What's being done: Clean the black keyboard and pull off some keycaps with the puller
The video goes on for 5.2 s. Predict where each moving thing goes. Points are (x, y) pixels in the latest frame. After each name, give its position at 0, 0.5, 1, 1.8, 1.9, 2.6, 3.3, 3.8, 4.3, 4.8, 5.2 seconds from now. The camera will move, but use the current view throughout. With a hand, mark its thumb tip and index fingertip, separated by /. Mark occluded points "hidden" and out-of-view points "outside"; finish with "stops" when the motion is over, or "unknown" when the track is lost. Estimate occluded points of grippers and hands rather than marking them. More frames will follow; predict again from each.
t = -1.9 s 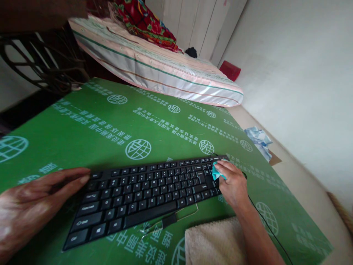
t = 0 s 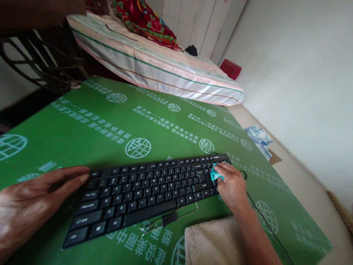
teal cleaning cloth: (216, 174) (220, 177) (230, 203) outside (268, 259) (212, 192) (207, 183) (204, 178) (203, 179) stops
right hand: (223, 177)/(213, 168) (228, 181)/(216, 172) (233, 205)/(223, 189) outside/(250, 250) (267, 264)/(254, 242) (211, 187)/(208, 176) (209, 191)/(203, 175) (214, 188)/(201, 173) (211, 187)/(201, 174) (211, 186)/(198, 176) (210, 186)/(198, 179)

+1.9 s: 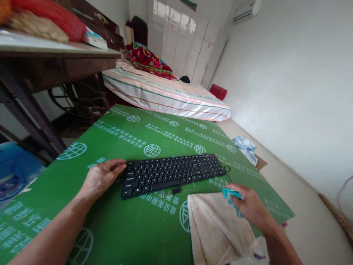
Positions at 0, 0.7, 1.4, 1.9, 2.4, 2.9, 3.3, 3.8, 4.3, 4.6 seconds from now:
teal cleaning cloth: (232, 197) (203, 174) (200, 171) (198, 169) (198, 170) stops
left hand: (126, 166)/(126, 164) (125, 166)/(125, 165) (126, 166)/(125, 166) (126, 166)/(125, 167) (127, 166)/(126, 166) (129, 166)/(125, 166) (135, 168)/(129, 162) stops
right hand: (231, 198)/(226, 193) (202, 170)/(200, 165) (202, 176)/(198, 167) (205, 174)/(196, 166) (203, 174)/(196, 167) (203, 173)/(194, 168) (202, 173)/(195, 170) (203, 173)/(195, 168) (202, 173)/(195, 171) (202, 174)/(194, 171)

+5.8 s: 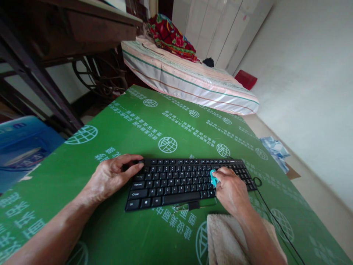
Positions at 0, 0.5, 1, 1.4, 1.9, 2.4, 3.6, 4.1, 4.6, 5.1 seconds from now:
teal cleaning cloth: (214, 177) (211, 178) (208, 178) (206, 178) (202, 179) (200, 179) (190, 180) (187, 181) (184, 182) (178, 182)
right hand: (221, 183)/(211, 179) (218, 182)/(208, 179) (216, 184)/(205, 180) (212, 183)/(202, 180) (211, 183)/(201, 181) (206, 184)/(197, 182) (198, 184)/(189, 185) (194, 184)/(185, 185) (191, 185)/(182, 187) (186, 186)/(177, 188)

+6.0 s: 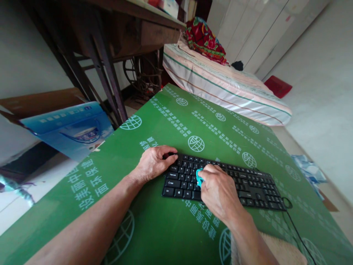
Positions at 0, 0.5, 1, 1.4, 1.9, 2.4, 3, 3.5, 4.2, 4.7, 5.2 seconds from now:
teal cleaning cloth: (199, 177) (196, 177) (190, 176) (188, 176) (182, 176) (182, 175) (174, 174) (178, 175) (176, 181) (179, 183) (183, 183)
right hand: (207, 181)/(198, 183) (203, 180)/(196, 185) (198, 180)/(192, 185) (195, 180)/(188, 185) (190, 179)/(184, 184) (188, 179)/(182, 183) (181, 177)/(174, 180) (181, 178)/(176, 181) (180, 185)/(176, 190) (184, 188)/(178, 192) (190, 187)/(182, 185)

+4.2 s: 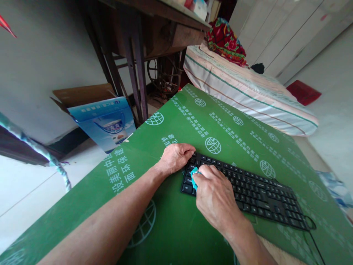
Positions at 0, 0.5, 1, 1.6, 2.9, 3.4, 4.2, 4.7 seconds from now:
teal cleaning cloth: (194, 177) (197, 180) (201, 180) (207, 181) (215, 181) (217, 184) (220, 183) (229, 183)
right hand: (199, 182)/(193, 186) (202, 185)/(196, 188) (208, 185)/(199, 182) (214, 187)/(204, 187) (220, 188)/(211, 187) (225, 191)/(214, 188) (227, 191)/(216, 189) (237, 191)/(225, 185)

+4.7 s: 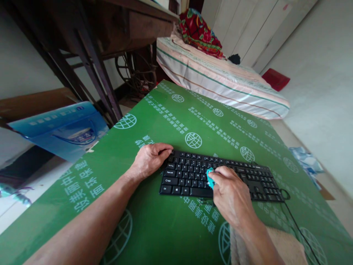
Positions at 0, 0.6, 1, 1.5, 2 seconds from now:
right hand: (218, 183)/(206, 181) (212, 185)/(203, 186) (223, 186)/(211, 184) (220, 186)/(210, 185) (227, 187)/(215, 184)

